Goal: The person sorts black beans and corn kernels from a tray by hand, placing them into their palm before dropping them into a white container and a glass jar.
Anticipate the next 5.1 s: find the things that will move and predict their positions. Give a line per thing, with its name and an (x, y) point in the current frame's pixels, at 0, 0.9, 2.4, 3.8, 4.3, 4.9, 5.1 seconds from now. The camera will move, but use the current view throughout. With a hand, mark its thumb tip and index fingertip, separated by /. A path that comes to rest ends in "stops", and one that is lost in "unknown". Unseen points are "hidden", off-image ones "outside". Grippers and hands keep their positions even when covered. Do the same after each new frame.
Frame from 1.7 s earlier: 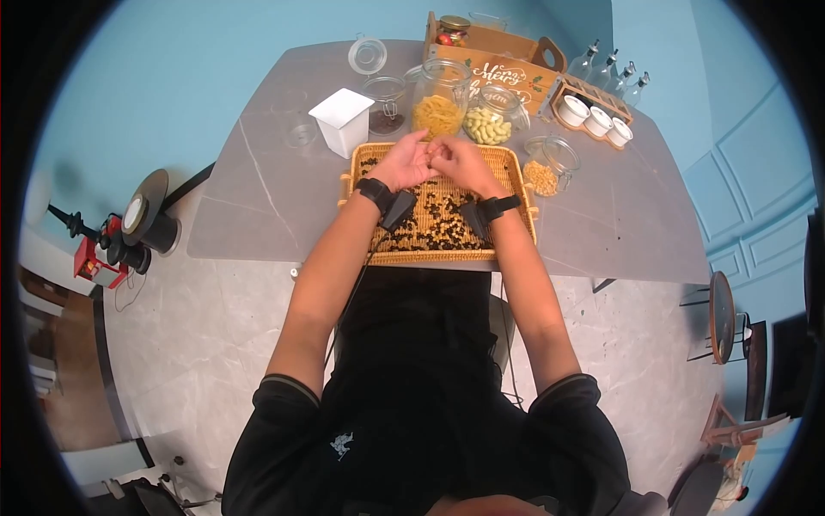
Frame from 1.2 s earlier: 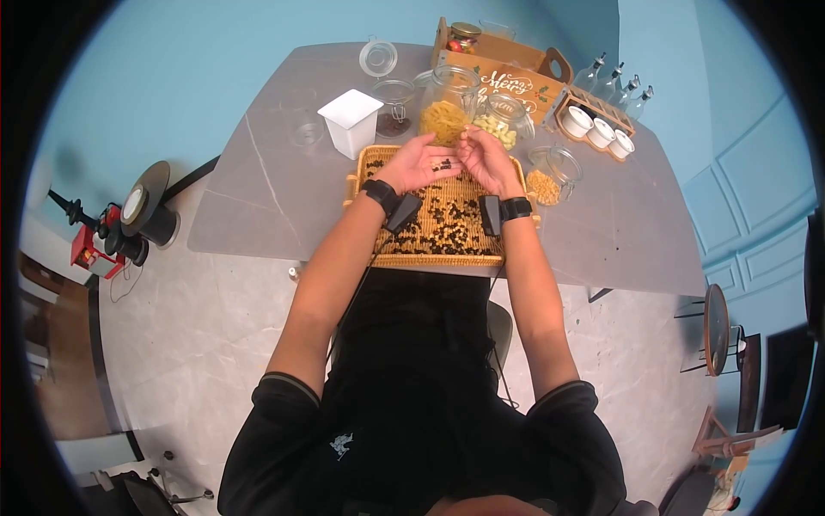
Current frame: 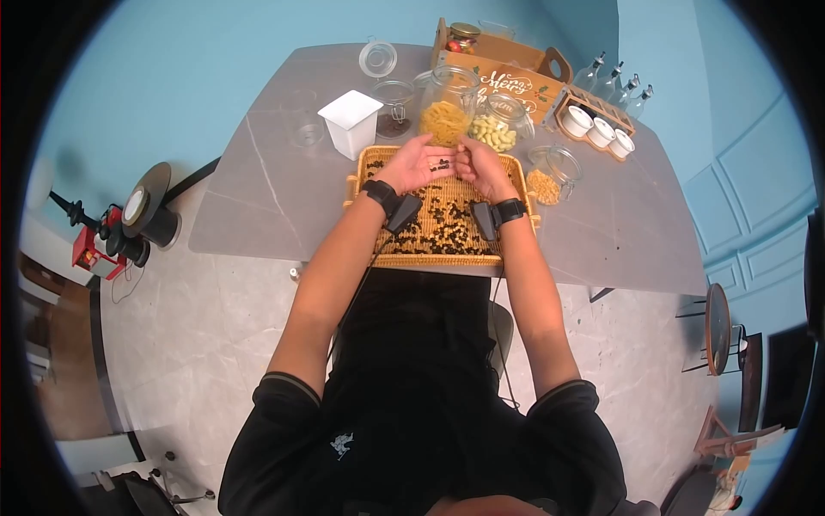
right hand: (463, 138)/(455, 149) (435, 165)/(435, 167) (448, 152)/(447, 155) (440, 163)/(446, 161) (444, 173)/(444, 164) (435, 131)/(447, 137) (401, 86)/(413, 96)

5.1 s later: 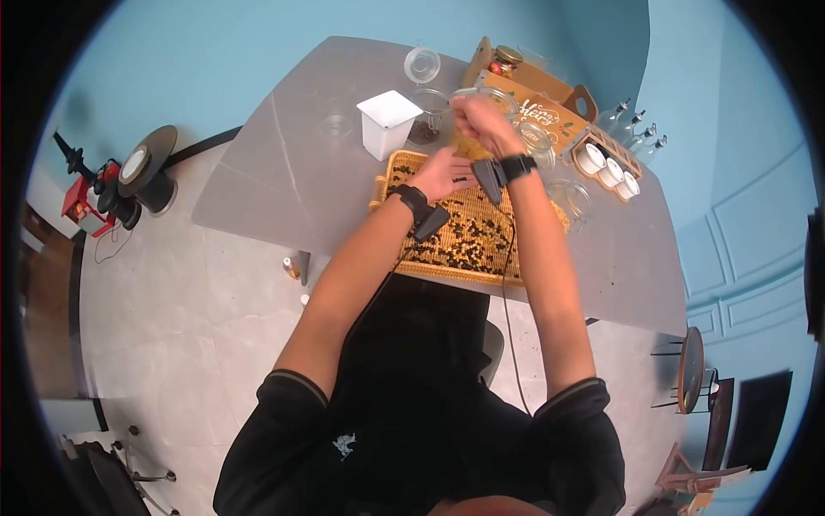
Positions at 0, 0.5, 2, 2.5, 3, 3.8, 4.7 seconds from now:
small handful of black beans and corn kernels: (460, 179) (461, 178) hidden hidden hidden (394, 89) hidden
left hand: (456, 144)/(472, 159) (455, 143)/(474, 160) (460, 152)/(475, 163) (461, 152)/(476, 163) (452, 123)/(468, 133) (386, 44)/(416, 72) (389, 39)/(423, 65)
right hand: (451, 99)/(461, 111) (471, 91)/(465, 103) (500, 154)/(491, 160) (610, 162)/(591, 167) (548, 150)/(532, 161) (493, 168)/(496, 185) (474, 186)/(481, 189)

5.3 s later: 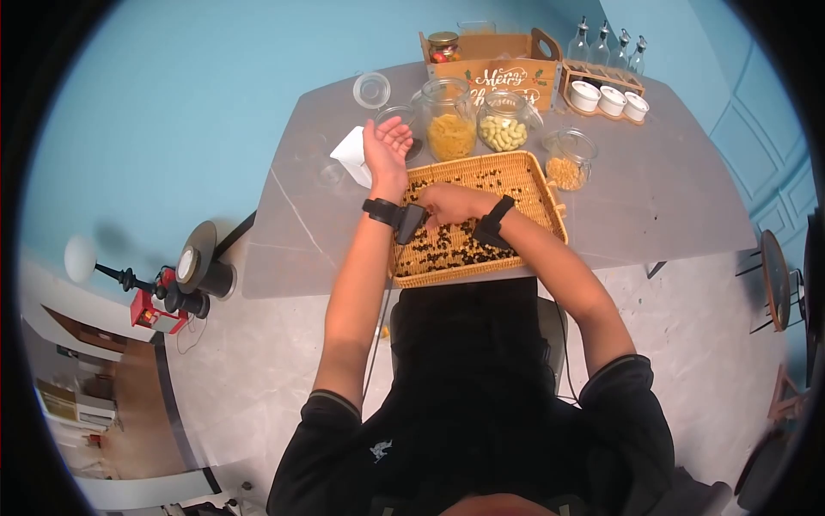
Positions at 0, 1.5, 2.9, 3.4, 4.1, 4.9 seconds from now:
left hand: (367, 122)/(397, 121) (429, 152)/(458, 158) (421, 150)/(450, 159) (424, 148)/(454, 160) (425, 147)/(455, 160) (421, 150)/(448, 156)
right hand: (431, 229)/(422, 218) (453, 156)/(447, 152) (454, 177)/(447, 171) (449, 177)/(448, 175) (449, 168)/(450, 170) (414, 137)/(417, 145)

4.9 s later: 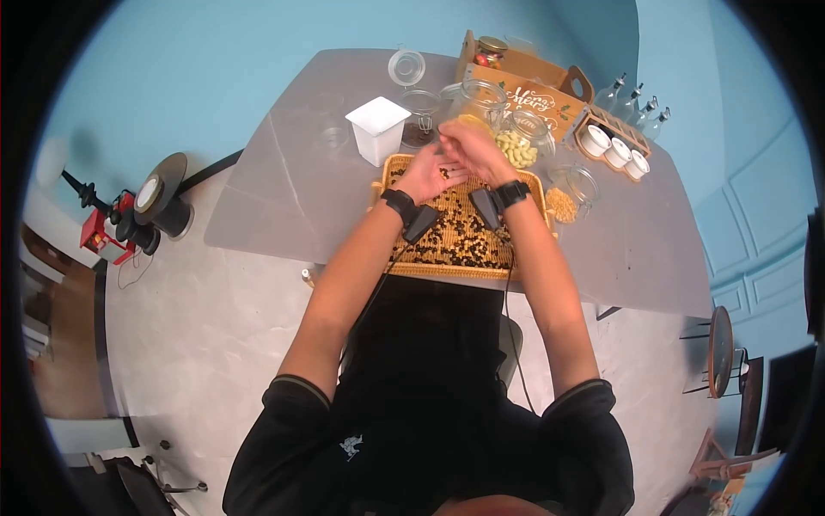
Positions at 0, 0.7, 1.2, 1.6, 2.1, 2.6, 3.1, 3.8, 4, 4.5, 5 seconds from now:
left hand: (440, 141)/(463, 155) (424, 136)/(459, 148) (431, 132)/(463, 157) (432, 134)/(463, 156) (436, 133)/(467, 158) (438, 133)/(467, 158) (439, 137)/(467, 161) (447, 133)/(476, 164) (450, 133)/(477, 165) (446, 134)/(472, 161) (443, 135)/(468, 161)
right hand: (443, 126)/(443, 134) (449, 130)/(446, 125) (457, 175)/(448, 166) (456, 167)/(453, 160) (475, 149)/(470, 146) (455, 173)/(451, 167) (452, 181)/(450, 174) (454, 183)/(454, 179) (455, 186)/(456, 182) (459, 170)/(458, 168) (474, 155)/(466, 154)

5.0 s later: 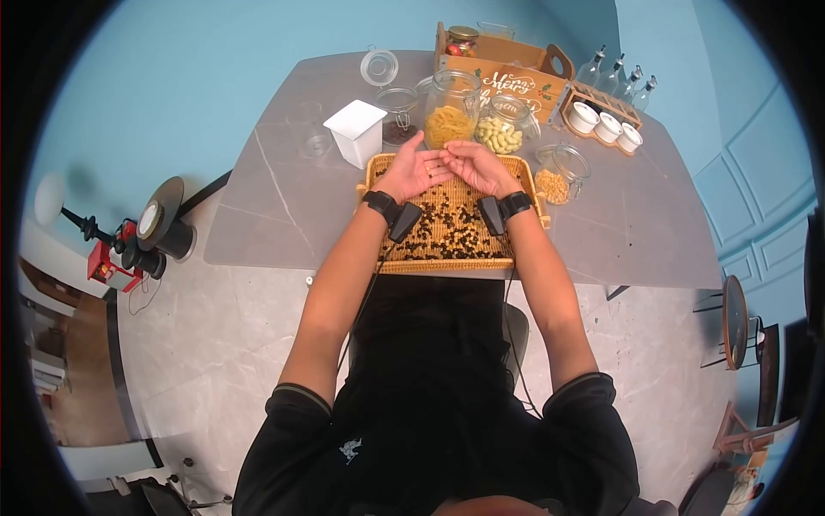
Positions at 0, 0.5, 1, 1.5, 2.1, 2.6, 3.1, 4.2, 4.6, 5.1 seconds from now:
left hand: (421, 130)/(450, 153) (420, 131)/(449, 153) (423, 132)/(448, 153) (432, 136)/(449, 150) (434, 137)/(450, 150) (433, 137)/(449, 152) (428, 136)/(448, 153) (409, 139)/(442, 152) (399, 131)/(440, 142) (400, 123)/(446, 143)
right hand: (454, 146)/(446, 146) (463, 134)/(445, 143) (464, 143)/(448, 140) (458, 145)/(446, 138) (456, 144)/(445, 138) (455, 147)/(447, 138) (453, 149)/(448, 142) (394, 91)/(385, 83) (419, 99)/(409, 92) (440, 166)/(428, 159)

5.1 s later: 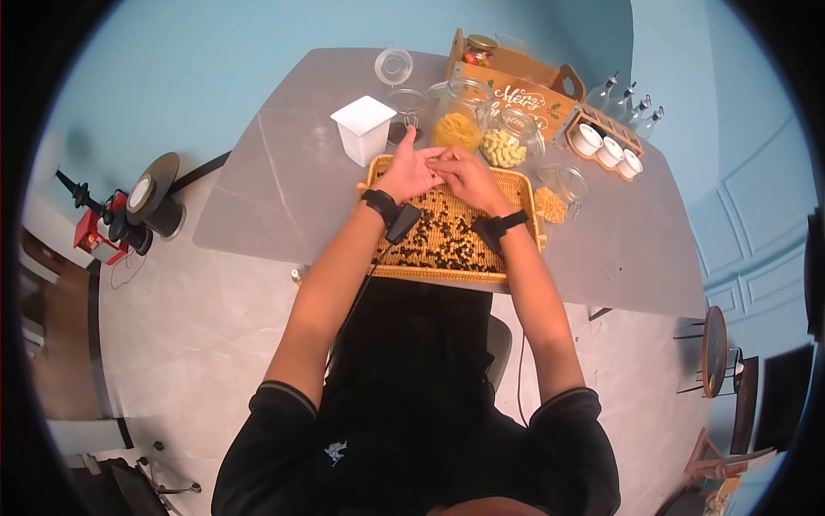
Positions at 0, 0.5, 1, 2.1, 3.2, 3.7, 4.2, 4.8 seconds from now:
left hand: (409, 125)/(452, 151) (415, 128)/(452, 154) (423, 131)/(453, 159) (442, 157)/(453, 159) (441, 156)/(456, 162) (442, 155)/(456, 161) (445, 157)/(454, 160) (450, 164)/(454, 165)
right hand: (444, 174)/(434, 166) (440, 182)/(435, 173) (441, 180)/(440, 175) (464, 157)/(464, 155) stops

